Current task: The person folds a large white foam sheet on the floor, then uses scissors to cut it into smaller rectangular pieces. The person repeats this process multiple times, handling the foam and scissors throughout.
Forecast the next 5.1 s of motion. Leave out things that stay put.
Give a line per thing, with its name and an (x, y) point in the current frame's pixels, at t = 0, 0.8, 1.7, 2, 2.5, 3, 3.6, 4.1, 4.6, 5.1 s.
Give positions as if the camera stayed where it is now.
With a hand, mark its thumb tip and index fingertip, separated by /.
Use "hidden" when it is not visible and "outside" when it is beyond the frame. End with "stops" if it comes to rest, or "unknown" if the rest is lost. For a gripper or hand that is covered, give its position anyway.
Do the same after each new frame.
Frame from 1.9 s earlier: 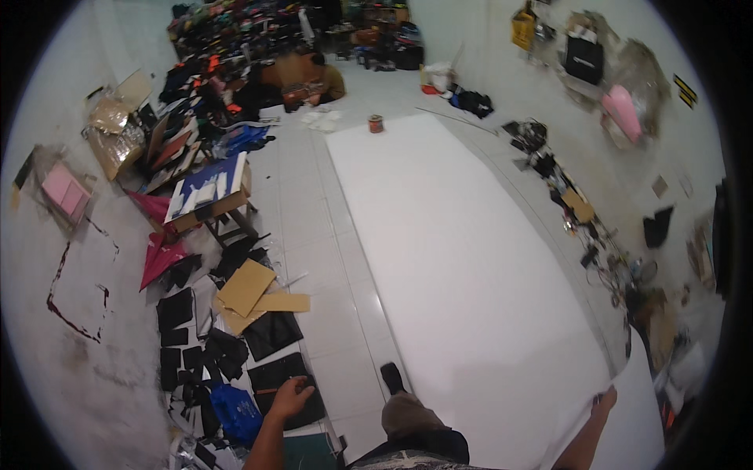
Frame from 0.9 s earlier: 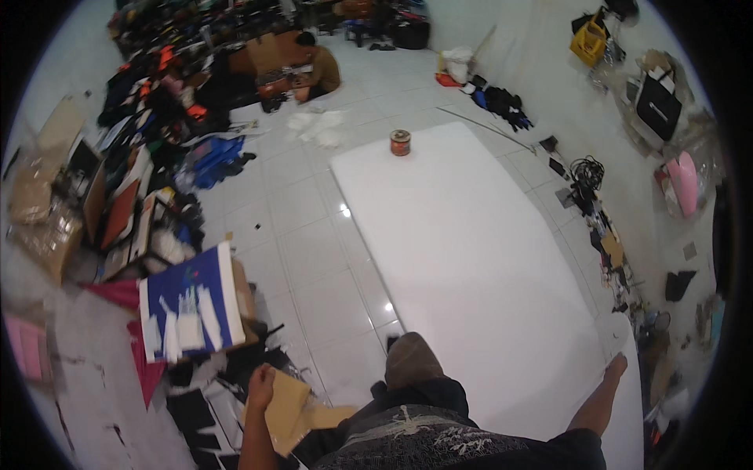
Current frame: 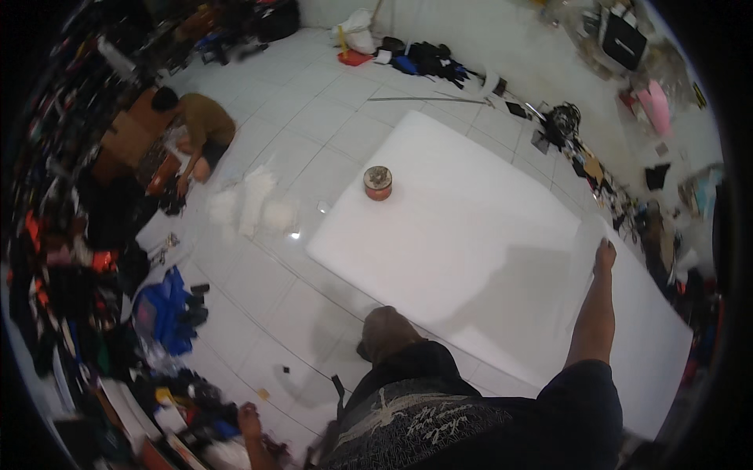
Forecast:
large white foam sheet: (635, 329) (575, 281) (505, 159) (490, 165) (459, 184) (409, 193) (416, 199) (407, 203) (398, 205) (398, 209)
round red tin can: (378, 182) (378, 182) (378, 182) (378, 182) (378, 182) (378, 182) (378, 182) (367, 182) (342, 168) (340, 177)
left hand: (250, 407)/(253, 406) (222, 181)/(224, 183) (309, 94)/(310, 100) (318, 89)/(318, 94) (302, 93)/(301, 97) (401, 130)/(407, 144) (396, 155)/(400, 150) stops
right hand: (603, 238)/(603, 238) (508, 200)/(516, 204) (378, 126)/(383, 132) (355, 138)/(359, 143) (340, 177)/(342, 182) (343, 207)/(340, 211) (353, 184)/(354, 196) (379, 186)/(385, 191) (343, 168)/(342, 172) (338, 174)/(337, 179)

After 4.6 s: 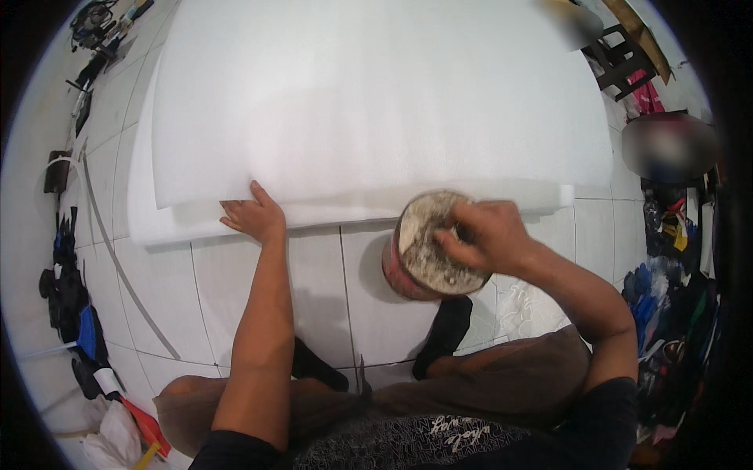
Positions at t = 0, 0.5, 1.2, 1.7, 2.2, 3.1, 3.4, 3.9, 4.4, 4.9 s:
large white foam sheet: (376, 94) (377, 98) (422, 64) (420, 71) (396, 90) (364, 109) (346, 101) (310, 82) outside outside
left hand: (253, 184)/(231, 190) (252, 184)/(234, 188) (248, 189)/(243, 201) (227, 192)/(229, 195) (232, 198)/(228, 202) (241, 199)/(231, 196) (246, 206)/(235, 202) (136, 198)/(113, 219) (332, 227)/(327, 170) (325, 227)/(324, 182)
right hand: (443, 238)/(458, 226) (427, 261)/(444, 250) (550, 179)/(566, 184) (554, 174)/(559, 180) (552, 168)/(550, 182) (469, 180)/(476, 151) (434, 207)/(434, 177) (441, 208)/(441, 179) (440, 206)/(440, 176) (426, 267)/(439, 252)

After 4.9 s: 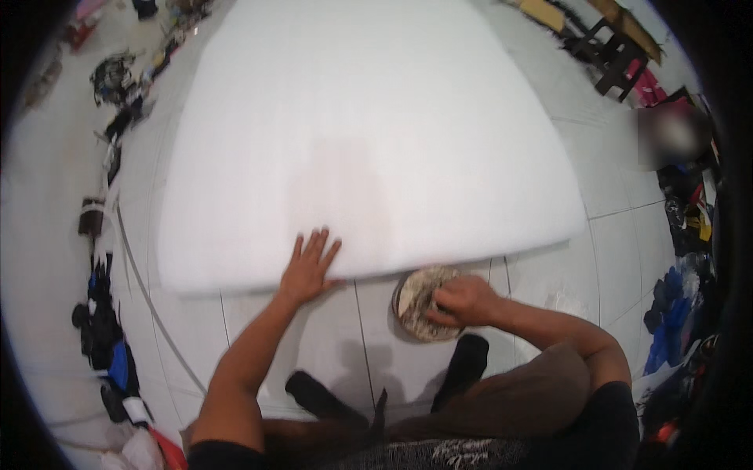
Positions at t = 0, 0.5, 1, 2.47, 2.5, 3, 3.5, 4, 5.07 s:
round red tin can: (428, 303) (431, 247) (388, 179) (388, 157) stops
left hand: (341, 281)/(337, 241) (337, 281)/(330, 241) (344, 294)/(334, 255) (532, 69)/(514, 86) (528, 77)/(507, 91) (551, 48)/(544, 63) outside outside outside
right hand: (432, 315)/(443, 300) (433, 243)/(458, 234) (377, 187)/(382, 170) (658, 296)/(650, 308) (666, 279)/(660, 292) (656, 66)/(655, 76) outside outside outside

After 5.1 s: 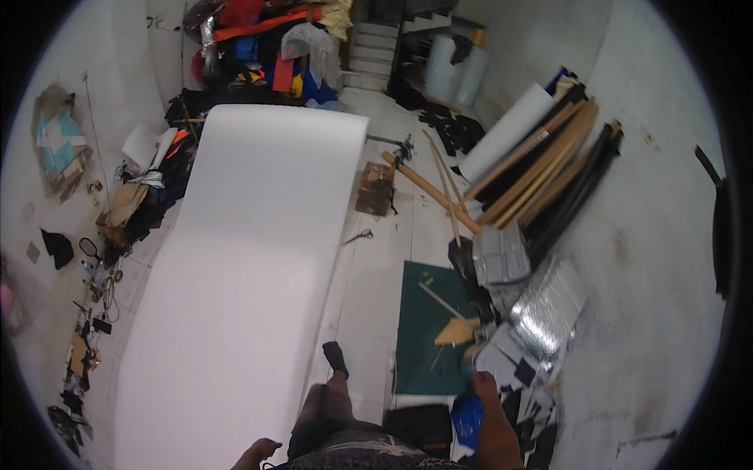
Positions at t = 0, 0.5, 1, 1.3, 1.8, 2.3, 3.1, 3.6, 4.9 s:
large white foam sheet: (235, 282) (235, 282) (260, 200) (257, 210) (254, 223) (254, 223) (254, 223) (290, 278) (278, 296)
left hand: (283, 443)/(277, 449) (272, 262)/(269, 266) (391, 336)/(394, 344) (427, 295)/(436, 299) (415, 284)/(421, 292) (381, 260)/(380, 272) (380, 271)/(379, 275) (309, 317)/(318, 328) (304, 309)/(303, 311)
right hand: (476, 378)/(478, 382) (397, 210)/(400, 219) (369, 122)/(376, 134) (350, 124)/(364, 133) (341, 151)/(355, 146) (366, 201)/(363, 204) (378, 235)/(380, 239) (326, 247)/(324, 246) (303, 249)/(301, 251)

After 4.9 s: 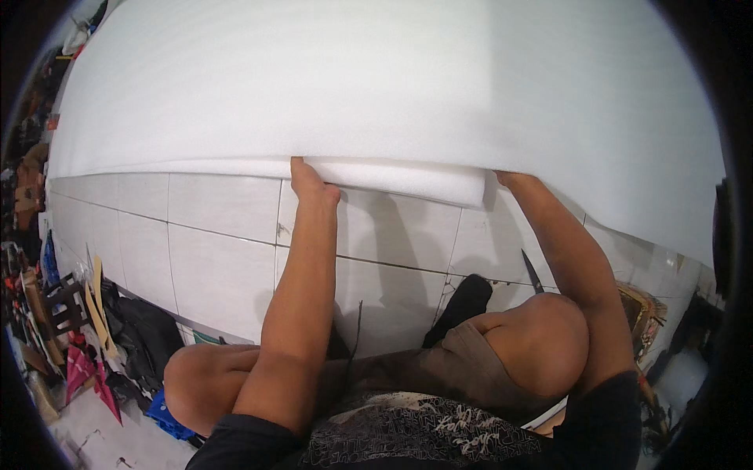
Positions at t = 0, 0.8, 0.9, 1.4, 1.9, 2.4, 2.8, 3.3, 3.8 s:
large white foam sheet: (371, 82) (281, 57) (280, 50) (279, 45) (287, 35) (294, 41) (293, 44) (289, 46) (400, 78)
left hand: (293, 144)/(309, 142) (306, 151)/(312, 164) (309, 149)/(315, 164) (313, 153)/(316, 176) (330, 148)/(315, 181) (331, 147)/(296, 178) (337, 152)/(287, 175) (331, 156)/(285, 177) (322, 153)/(313, 173)

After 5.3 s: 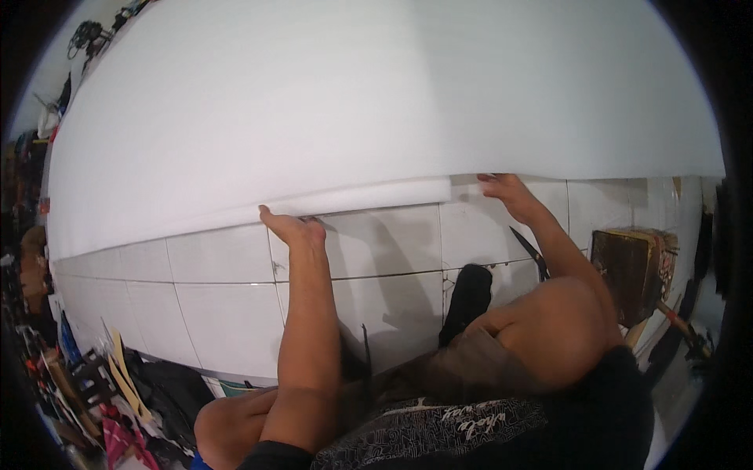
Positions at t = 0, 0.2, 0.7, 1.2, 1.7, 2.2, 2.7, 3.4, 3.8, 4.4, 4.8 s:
large white foam sheet: (353, 100) (360, 102) (360, 101) (259, 73) stops
black scissors: (531, 251) (531, 251) (531, 251) (531, 251) (531, 251) (531, 251) (531, 251) (540, 249) (540, 258) (506, 241) (476, 225)
left hand: (264, 203)/(279, 191) (259, 198)/(273, 193) (270, 199)/(281, 197) (279, 174)/(240, 183) (383, 168)/(354, 132) unknown
right hand: (489, 174)/(481, 168) (524, 161)/(518, 168) (507, 182)/(505, 197) (420, 211)/(424, 170) (615, 146)/(639, 159) (608, 182)/(621, 182) (551, 221)/(562, 214) (537, 278)/(548, 259) (537, 299)/(549, 275) (505, 298)/(498, 296) (465, 263)/(456, 268)

